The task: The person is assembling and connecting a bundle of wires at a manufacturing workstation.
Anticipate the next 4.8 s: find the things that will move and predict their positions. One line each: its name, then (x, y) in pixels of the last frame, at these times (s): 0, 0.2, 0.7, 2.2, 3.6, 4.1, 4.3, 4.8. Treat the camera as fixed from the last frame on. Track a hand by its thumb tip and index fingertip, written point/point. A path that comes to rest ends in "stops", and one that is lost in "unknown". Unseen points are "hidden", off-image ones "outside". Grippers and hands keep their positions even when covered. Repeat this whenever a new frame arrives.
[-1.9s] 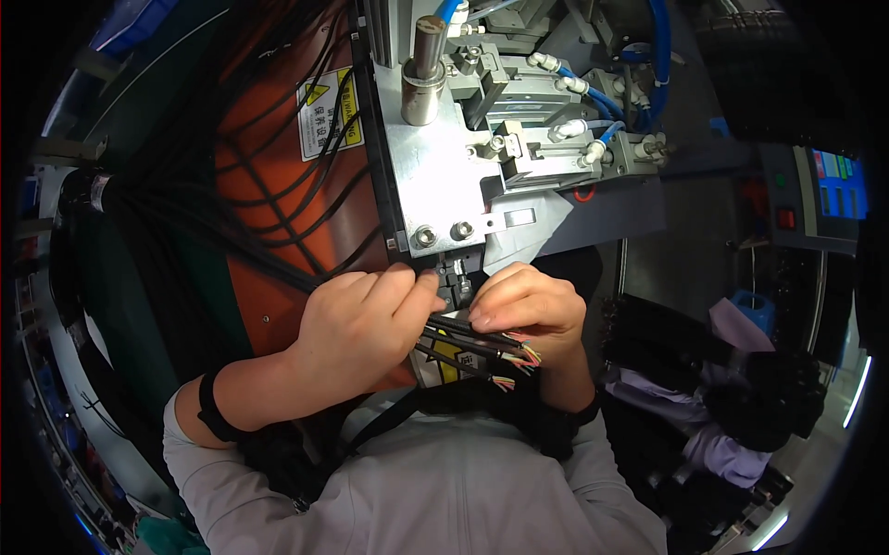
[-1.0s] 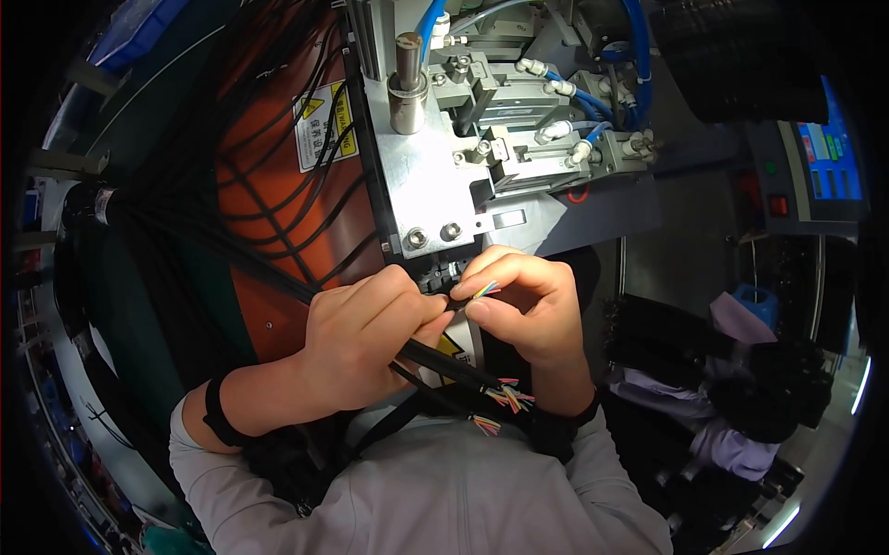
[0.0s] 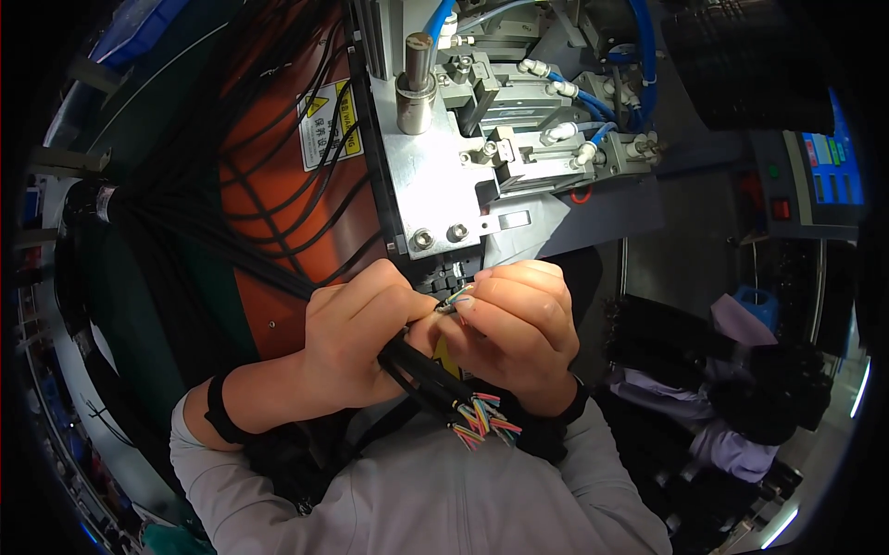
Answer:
left hand: (434, 316)/(425, 315) (432, 319)/(423, 314) (430, 323)/(450, 287) (408, 312)/(425, 281) (438, 319)/(452, 293) (438, 325)/(445, 298) (435, 328)/(438, 299) (431, 318)/(454, 294)
right hand: (446, 313)/(463, 302) (449, 311)/(460, 295) (485, 301)/(489, 290) (470, 263)/(475, 259) (452, 315)/(478, 295) (471, 311)/(486, 297) (464, 301)/(485, 297) (484, 305)/(493, 300)

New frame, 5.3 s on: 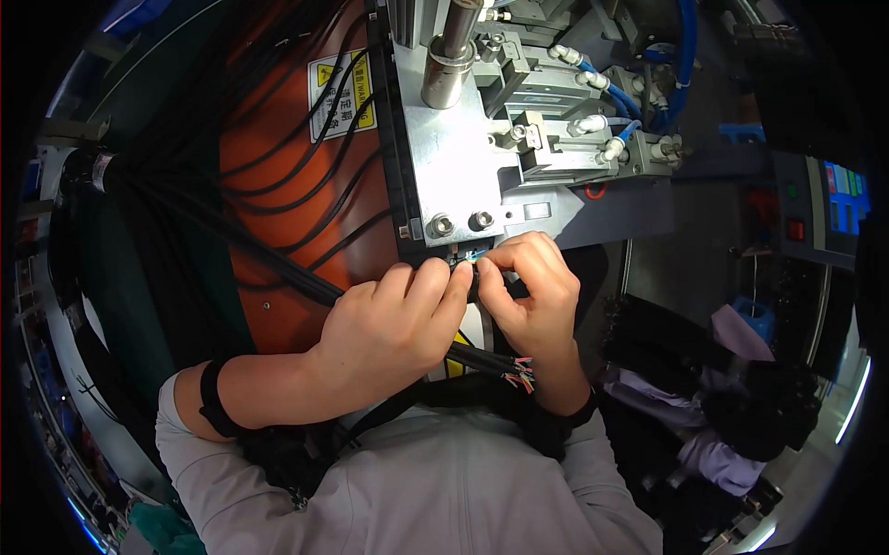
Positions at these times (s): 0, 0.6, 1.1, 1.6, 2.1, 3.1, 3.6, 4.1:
left hand: (431, 299)/(450, 268) (425, 290)/(437, 266) (458, 317)/(472, 284) (449, 318)/(464, 293) (428, 306)/(456, 285) (434, 295)/(454, 265) (408, 296)/(426, 268) (465, 319)/(477, 299)
right hand: (486, 259)/(492, 263) (480, 249)/(487, 249) (496, 315)/(511, 302) (488, 300)/(510, 285) (502, 280)/(524, 287) (481, 255)/(488, 256) (484, 258)/(493, 252) (481, 312)/(497, 289)

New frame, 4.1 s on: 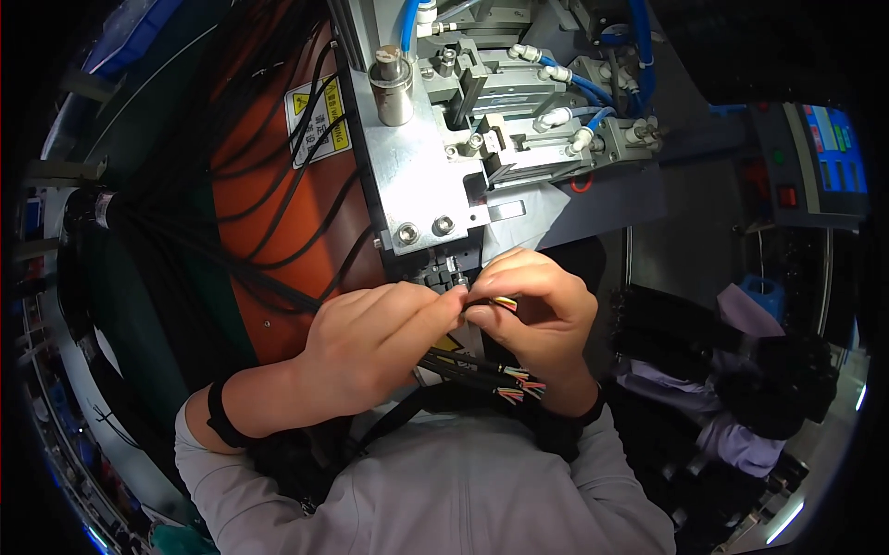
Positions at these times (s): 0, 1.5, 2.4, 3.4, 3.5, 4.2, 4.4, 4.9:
left hand: (448, 323)/(456, 302) (421, 316)/(443, 283) (397, 305)/(406, 281) (423, 318)/(434, 300) (420, 315)/(431, 298) (419, 313)/(435, 279) (420, 305)/(433, 277) (414, 296)/(432, 267)
right hand: (463, 315)/(475, 290) (472, 266)/(481, 269) (475, 254)/(484, 252) (466, 288)/(481, 284) (468, 287)/(483, 283) (470, 262)/(476, 263) (468, 259)/(476, 263) (464, 252)/(471, 251)

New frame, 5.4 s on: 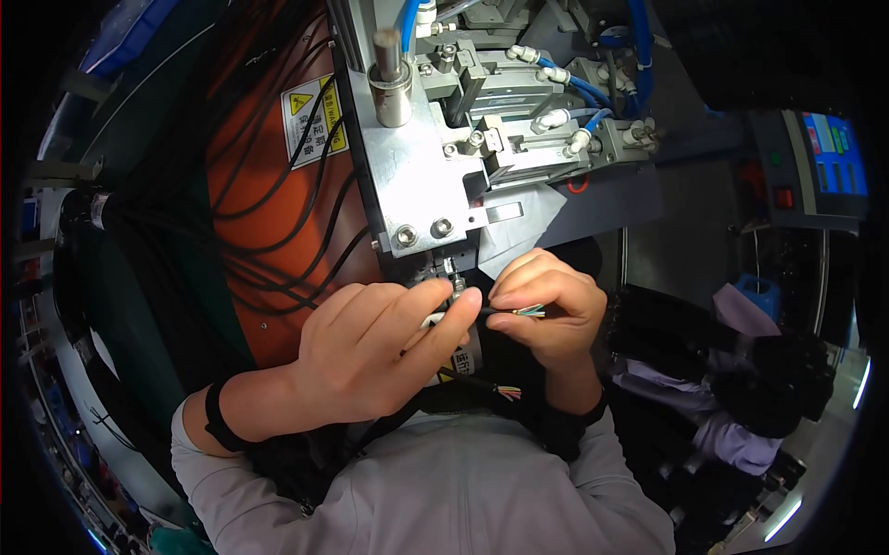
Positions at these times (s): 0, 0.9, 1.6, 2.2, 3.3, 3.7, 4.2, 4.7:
bundle of black cables: (215, 254) (210, 254) (212, 254) (211, 251) (190, 244) stops
left hand: (440, 310)/(449, 287) (399, 307)/(424, 286) (417, 309)/(436, 277) (421, 297)/(434, 272) (439, 323)/(452, 296) (439, 329)/(435, 315) (432, 321)/(426, 322) (425, 309)/(427, 307)
right hand: (475, 323)/(496, 308) (465, 287)/(486, 287) (467, 261)/(474, 262) (461, 268)/(465, 260) (457, 328)/(493, 297) (445, 329)/(491, 297) (445, 322)/(471, 300) (450, 307)/(466, 289)

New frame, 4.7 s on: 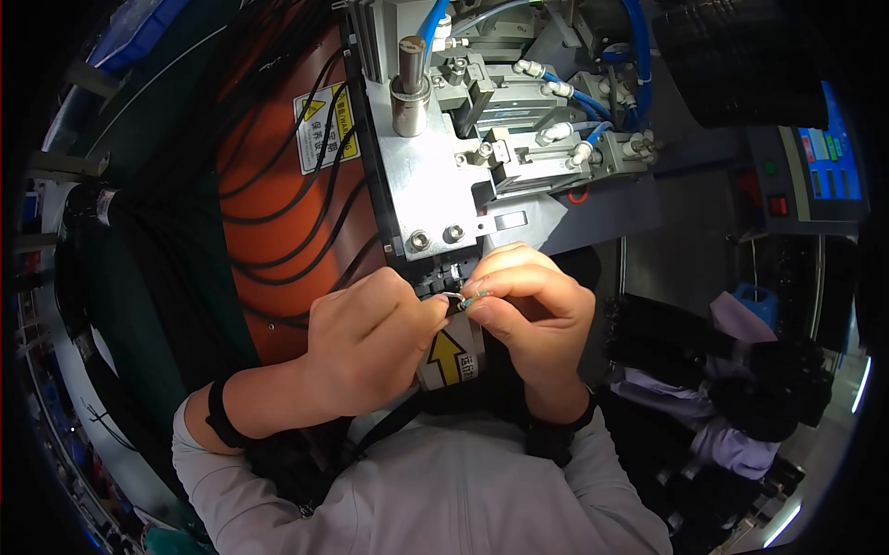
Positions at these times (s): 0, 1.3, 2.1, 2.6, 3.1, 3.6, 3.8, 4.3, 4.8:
bundle of black cables: (201, 247) (202, 246) (199, 251) (197, 252) (166, 245) (168, 273) (172, 241) (173, 233) (163, 246)
left hand: (432, 313)/(434, 309) (413, 301)/(436, 289) (427, 307)/(449, 279) (432, 297)/(438, 281) (397, 308)/(407, 284) (156, 260)/(130, 244) (140, 201)/(141, 205) (168, 201)/(168, 212) (152, 205)/(158, 205)
right hand: (456, 310)/(472, 292) (473, 299)/(483, 291) (472, 272)/(478, 271) (470, 269)/(469, 271) (473, 251)/(472, 253) (226, 379)/(226, 299) (181, 308)/(198, 241) (183, 254)/(199, 251) (166, 252)/(174, 252)

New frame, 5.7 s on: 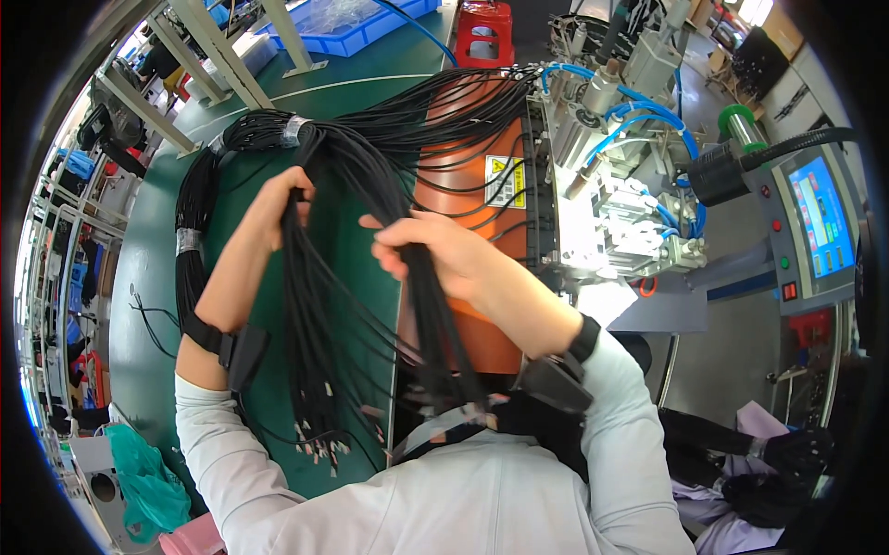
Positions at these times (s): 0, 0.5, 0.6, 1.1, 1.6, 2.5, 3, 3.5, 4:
bundle of black cables: (364, 173) (433, 207) (432, 210) (454, 212) (463, 211) (452, 211) (456, 208) (440, 221) (426, 232)
left hand: (306, 186)/(303, 194) (515, 319)/(552, 294) (522, 324)/(551, 305) (549, 320)/(549, 308) (559, 318)/(563, 299) (555, 320)/(559, 300) (550, 320)/(561, 296) (546, 331)/(562, 304) (534, 323)/(561, 304)
right hand: (385, 235)/(368, 229) (581, 342)/(543, 337) (599, 350)/(574, 339) (565, 341)/(574, 327) (571, 323)/(579, 309) (569, 316)/(579, 304) (572, 315)/(582, 307) (583, 317)/(593, 311) (572, 308)/(578, 308)

